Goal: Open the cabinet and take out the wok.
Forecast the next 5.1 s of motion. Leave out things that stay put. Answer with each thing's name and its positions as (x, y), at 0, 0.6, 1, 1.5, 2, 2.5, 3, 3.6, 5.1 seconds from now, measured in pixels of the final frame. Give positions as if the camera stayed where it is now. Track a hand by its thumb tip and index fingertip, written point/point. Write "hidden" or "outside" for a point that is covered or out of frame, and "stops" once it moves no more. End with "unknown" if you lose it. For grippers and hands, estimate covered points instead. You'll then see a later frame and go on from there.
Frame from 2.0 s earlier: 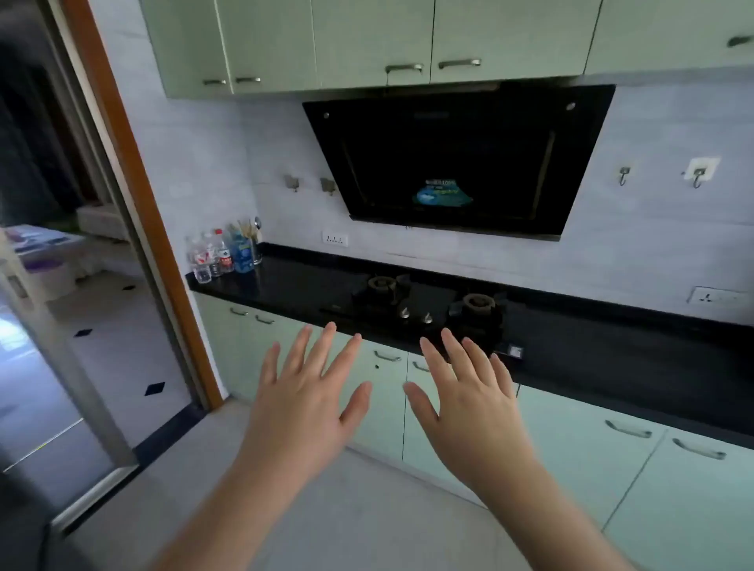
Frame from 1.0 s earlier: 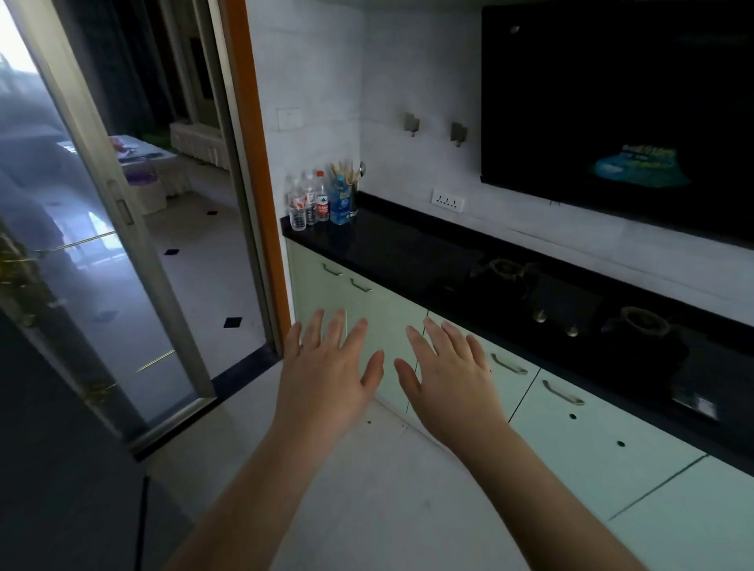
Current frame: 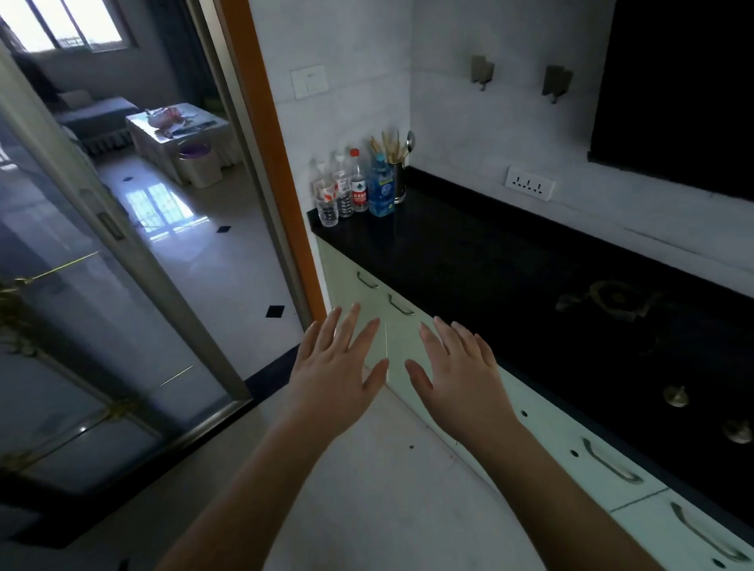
pale green cabinet door: (353, 299) (353, 299) (353, 299) (353, 299) (353, 299) (353, 299) (350, 301) (340, 304) (312, 306)
pale green cabinet door: (410, 351) (410, 351) (410, 351) (410, 351) (410, 351) (410, 351) (420, 343) (419, 352) (396, 381)
left hand: (388, 356)/(379, 309) (309, 281)/(311, 254) (324, 276)/(329, 256) (364, 276)/(371, 265) (367, 287)/(375, 279) (355, 287)/(370, 279) (357, 287)/(372, 281) (327, 307)/(338, 300) (264, 303)/(276, 300)
right hand: (412, 359)/(421, 318) (328, 291)/(345, 263) (335, 291)/(352, 271) (371, 292)/(387, 280) (375, 307)/(390, 296) (372, 300)/(392, 299) (376, 303)/(396, 300) (359, 317)/(377, 321) (332, 353)/(358, 351)

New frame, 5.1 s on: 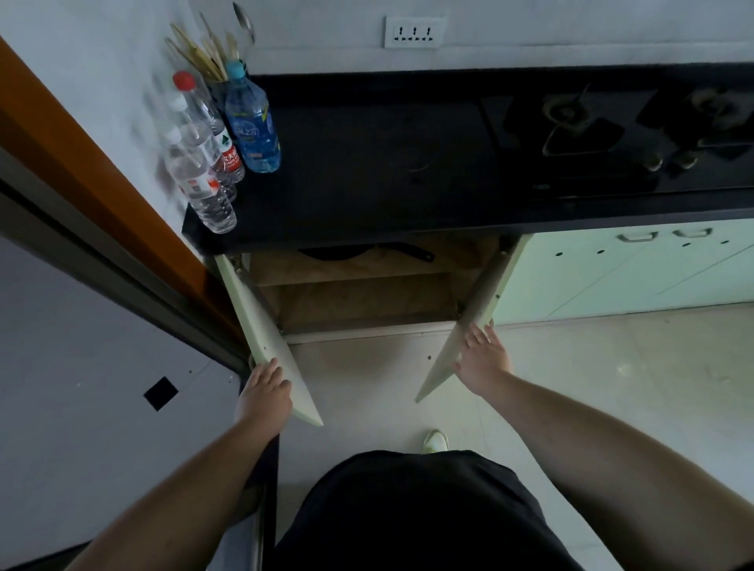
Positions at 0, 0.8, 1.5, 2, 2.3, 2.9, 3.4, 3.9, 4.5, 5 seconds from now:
pale green cabinet door: (271, 341) (261, 343) (234, 353) stops
pale green cabinet door: (474, 320) (524, 329) (527, 322) stops
left hand: (287, 394)/(286, 375) (278, 401)/(265, 385) (207, 426)/(194, 428) (324, 328)/(311, 307) (391, 308)/(382, 276) (416, 292)/(402, 264) (401, 299)/(395, 274) (402, 280)/(394, 262) (398, 278)/(392, 264) (378, 256)/(391, 263)
right hand: (453, 354)/(464, 328) (541, 383)/(542, 367) (404, 350)/(409, 325) (391, 331)/(402, 294) (414, 300)/(426, 273) (433, 279)/(444, 254) (413, 279)/(427, 257) (420, 271)/(428, 247) (403, 258)/(409, 244) (394, 267)/(400, 266)

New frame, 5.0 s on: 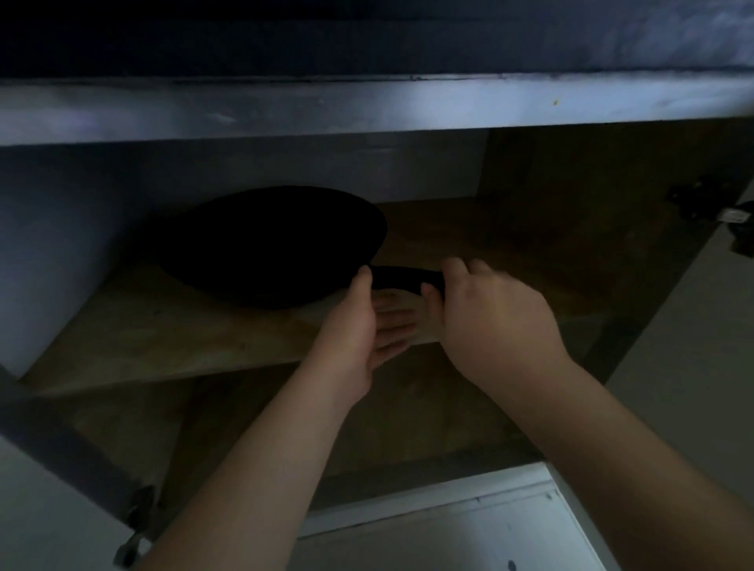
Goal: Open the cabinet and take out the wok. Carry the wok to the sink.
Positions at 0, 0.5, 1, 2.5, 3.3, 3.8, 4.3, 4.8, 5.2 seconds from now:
black wok with long handle: (273, 245) (297, 240) (300, 250) (236, 112) hidden hidden hidden hidden hidden
left hand: (370, 270)/(405, 298) (388, 331)/(394, 340) (389, 339)/(393, 345) (475, 473)/(389, 495) unknown
right hand: (421, 279)/(436, 284) (357, 400)/(359, 429) (364, 413)/(361, 429) unknown

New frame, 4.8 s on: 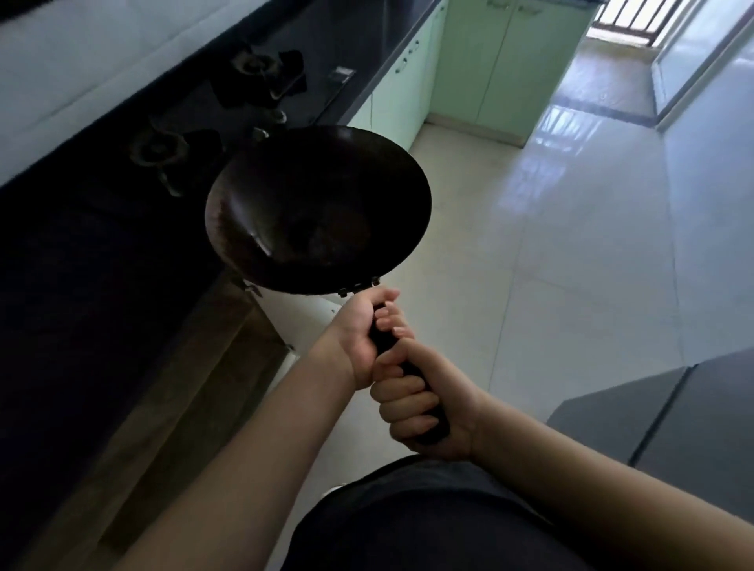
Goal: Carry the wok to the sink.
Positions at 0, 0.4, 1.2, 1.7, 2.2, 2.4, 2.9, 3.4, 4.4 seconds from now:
black wok with long handle: (318, 210) (473, 135) (635, 58) outside outside outside outside outside outside
left hand: (404, 293)/(383, 310) (510, 231)/(495, 235) (633, 152)/(630, 144) (567, 69)/(559, 58) (547, 45)/(539, 34) (559, 26)/(554, 13) outside outside outside
right hand: (378, 361)/(405, 372) (501, 260)/(526, 275) (626, 151)/(647, 165) unknown

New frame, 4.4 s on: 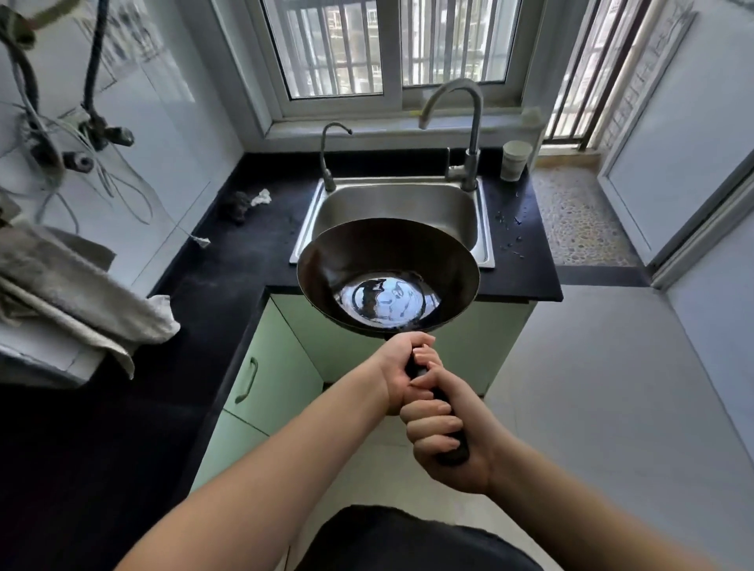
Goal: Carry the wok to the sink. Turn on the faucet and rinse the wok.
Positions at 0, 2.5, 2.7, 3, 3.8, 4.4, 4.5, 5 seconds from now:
black wok with long handle: (388, 278) (407, 197) (402, 201) (396, 205) (381, 214) (393, 214) stops
right hand: (414, 385)/(438, 397) (403, 227)/(398, 234) (405, 231)/(389, 246) (398, 227)/(381, 245) (427, 224)/(408, 237) (456, 190)/(455, 188) (458, 175)/(458, 169) (442, 167)/(447, 152)

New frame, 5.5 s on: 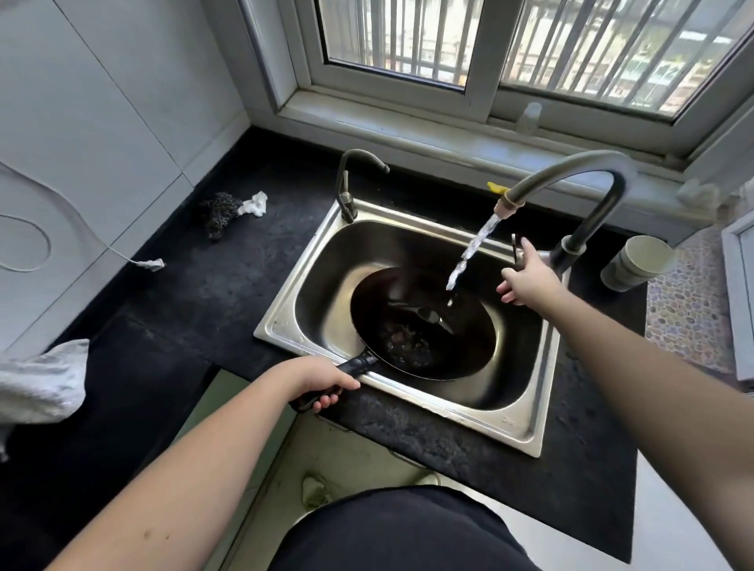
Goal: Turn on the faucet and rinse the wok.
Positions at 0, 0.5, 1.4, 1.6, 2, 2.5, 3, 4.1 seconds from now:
black wok with long handle: (422, 323) (425, 321) (400, 329) (394, 331) (387, 329) (396, 314) (389, 301) (393, 304)
left hand: (358, 387)/(338, 389) (357, 390)/(341, 388) (354, 387)/(354, 397) (354, 401)/(349, 401) (341, 401)/(347, 400) (327, 423)/(323, 421) (332, 435)/(332, 429) (338, 451)/(338, 449)
right hand: (506, 274)/(523, 242) (424, 399)/(415, 409) (356, 370)/(343, 385) (351, 361)/(333, 379) (343, 358)/(329, 377) (330, 377)/(323, 388) (333, 385)/(330, 398) (338, 398)/(333, 411)

